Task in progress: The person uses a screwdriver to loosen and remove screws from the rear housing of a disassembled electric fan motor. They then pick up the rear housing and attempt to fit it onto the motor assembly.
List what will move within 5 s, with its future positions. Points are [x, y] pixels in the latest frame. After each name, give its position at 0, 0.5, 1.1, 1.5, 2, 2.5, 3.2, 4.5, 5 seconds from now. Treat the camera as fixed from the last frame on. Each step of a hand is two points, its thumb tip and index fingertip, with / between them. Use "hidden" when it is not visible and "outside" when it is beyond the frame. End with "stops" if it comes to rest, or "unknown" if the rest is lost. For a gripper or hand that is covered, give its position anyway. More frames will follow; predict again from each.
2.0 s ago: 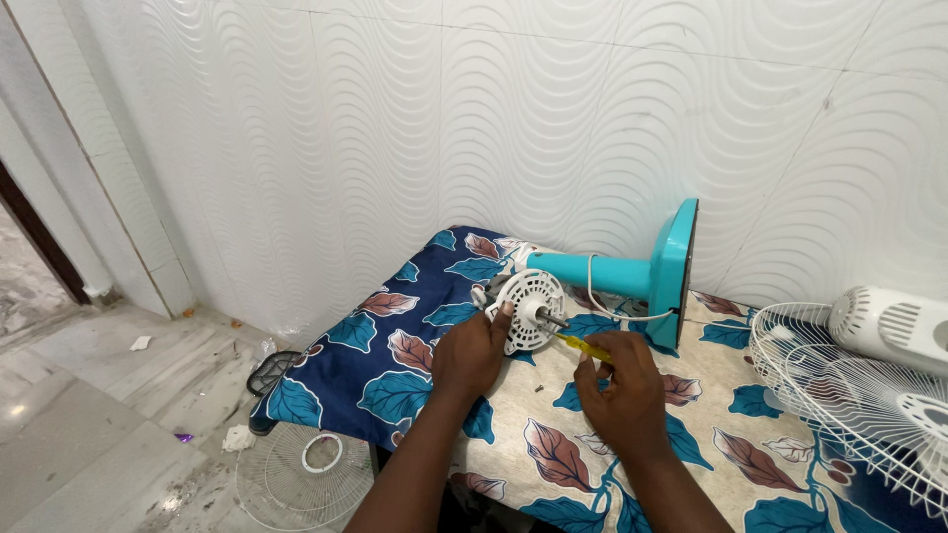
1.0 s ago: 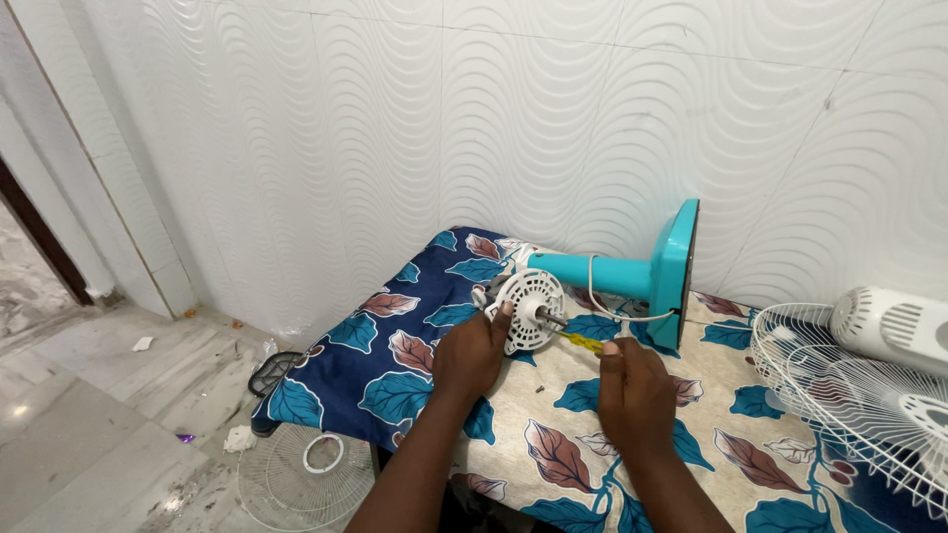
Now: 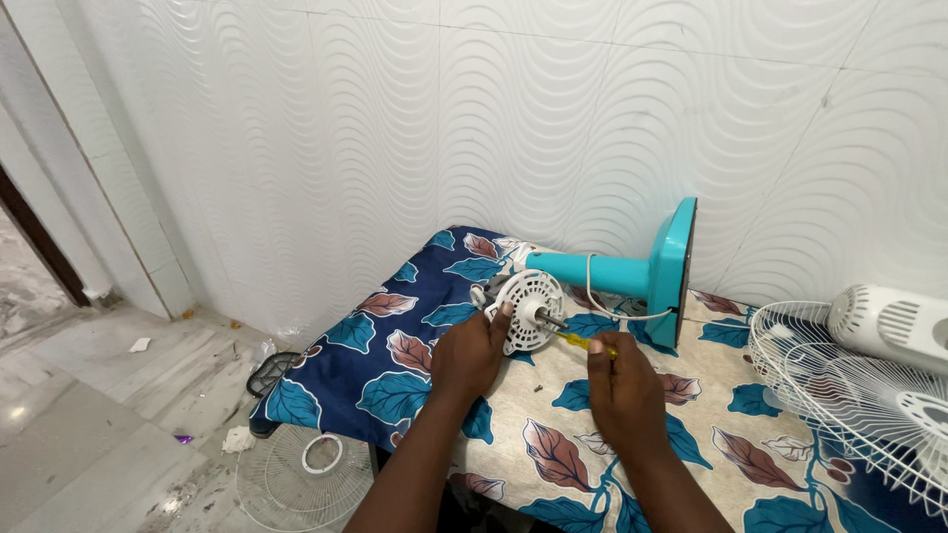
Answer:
right hand: [595, 345]/[598, 347] [603, 352]/[596, 330] [594, 341]/[603, 363] [601, 344]/[596, 335] [579, 350]/[595, 344] [583, 344]/[602, 352] [591, 348]/[603, 346] [576, 350]/[591, 348] [574, 352]/[587, 343]

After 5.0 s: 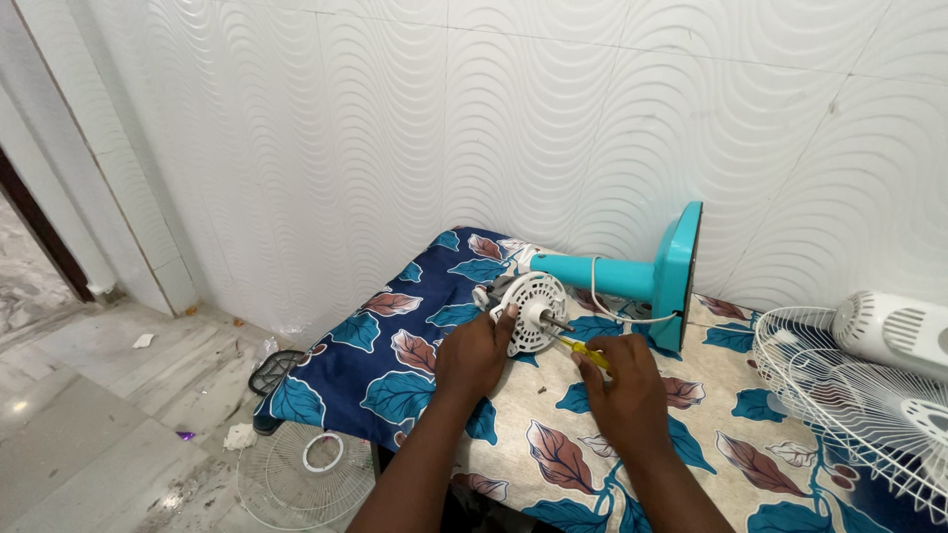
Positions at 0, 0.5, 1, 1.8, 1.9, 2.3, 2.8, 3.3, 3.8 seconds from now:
yellow-handled screwdriver: [587, 352] [596, 351] [627, 372] [608, 364] [608, 364] [608, 364] hidden hidden hidden
fan motor with white perforated plate: [530, 311] [531, 311] [532, 312] [554, 339] [556, 344] stops
small metal screw: [542, 389] [542, 389] [543, 389] [582, 348] [583, 348] [580, 344] [573, 339] [568, 337] [577, 328]
left hand: [512, 308]/[499, 337] [513, 307]/[499, 338] [512, 310]/[499, 342] [529, 322]/[507, 358] [538, 329]/[512, 363] [544, 335]/[513, 362] stops
right hand: [578, 356]/[591, 347] [594, 349]/[608, 350] [545, 399]/[544, 383] [584, 356]/[590, 350] [584, 356]/[591, 348] [583, 353]/[588, 346] [574, 347]/[579, 343] [567, 343]/[578, 340] [577, 331]/[587, 344]

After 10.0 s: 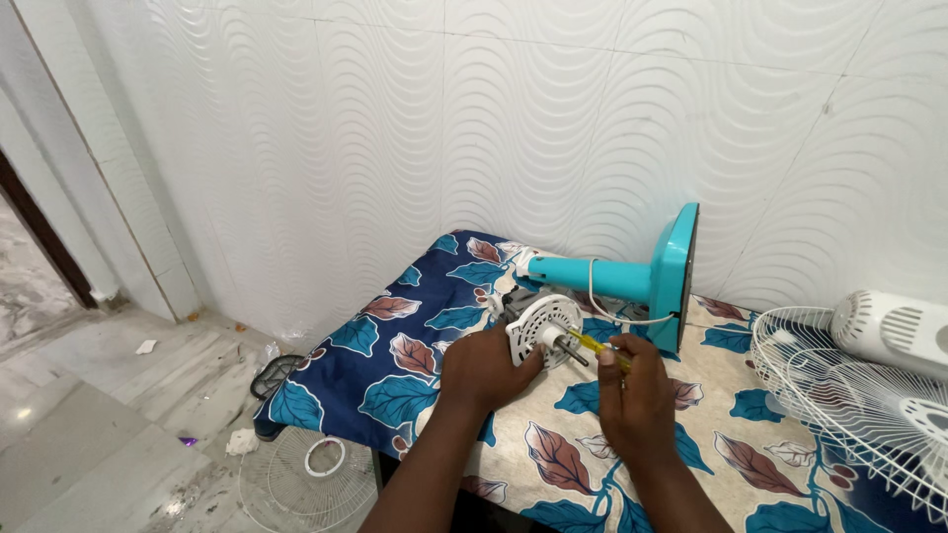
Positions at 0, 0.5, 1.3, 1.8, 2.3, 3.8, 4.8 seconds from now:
right hand: [604, 352]/[615, 340] [602, 355]/[618, 342] [599, 354]/[622, 369] [593, 355]/[620, 369] [592, 357]/[611, 354] [588, 356]/[599, 341] [587, 358]/[607, 343]

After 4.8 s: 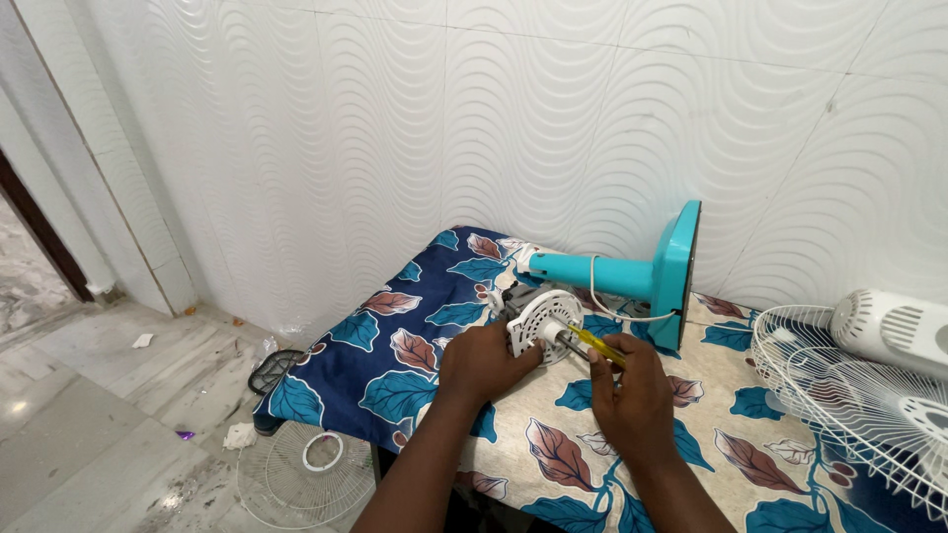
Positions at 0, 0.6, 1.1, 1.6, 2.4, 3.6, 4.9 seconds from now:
yellow-handled screwdriver: [595, 343] [595, 348] [595, 344] [593, 347] [600, 348] [615, 347] [616, 372]
left hand: [544, 350]/[516, 344] [544, 353]/[516, 343] [544, 353]/[513, 348] [546, 354]/[514, 349] [546, 355]/[514, 351] [547, 350]/[518, 339] [553, 357]/[511, 296]

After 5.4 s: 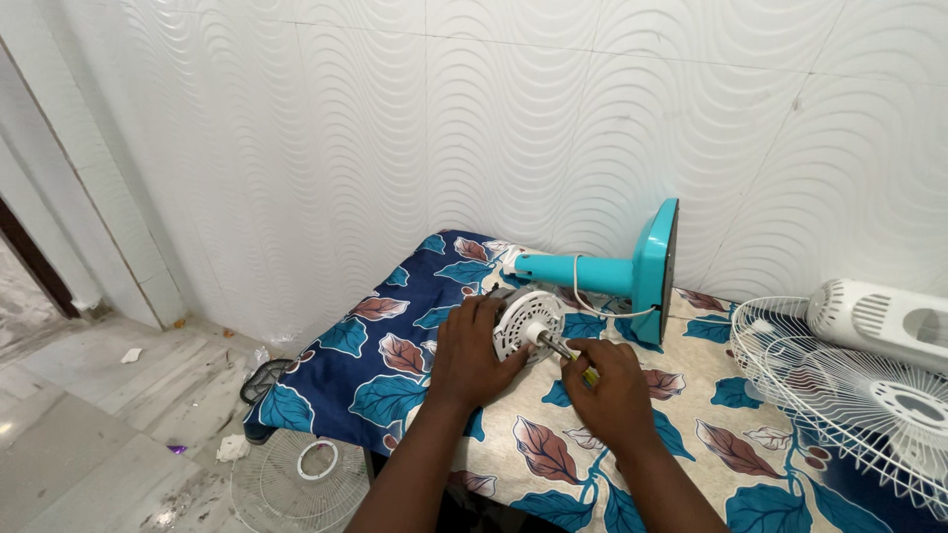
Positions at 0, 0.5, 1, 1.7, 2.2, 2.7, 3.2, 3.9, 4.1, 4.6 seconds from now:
fan motor with white perforated plate: [526, 324] [542, 326] [552, 327] [535, 326] [502, 319] [370, 321] stops
left hand: [527, 351]/[502, 299] [528, 352]/[509, 291] [540, 364]/[527, 301] [522, 368]/[504, 312] [549, 347]/[535, 299] [573, 319]/[575, 286] [591, 319]/[590, 281] [598, 325]/[594, 288] [599, 346]/[597, 307] [611, 349]/[610, 310]
right hand: [568, 363]/[570, 345] [572, 354]/[577, 346] [584, 349]/[588, 343] [567, 348]/[571, 342] [574, 345]/[572, 338] [631, 280]/[636, 279] [648, 272]/[667, 268] [652, 281]/[654, 289] [654, 278]/[656, 285] [652, 277]/[692, 268]

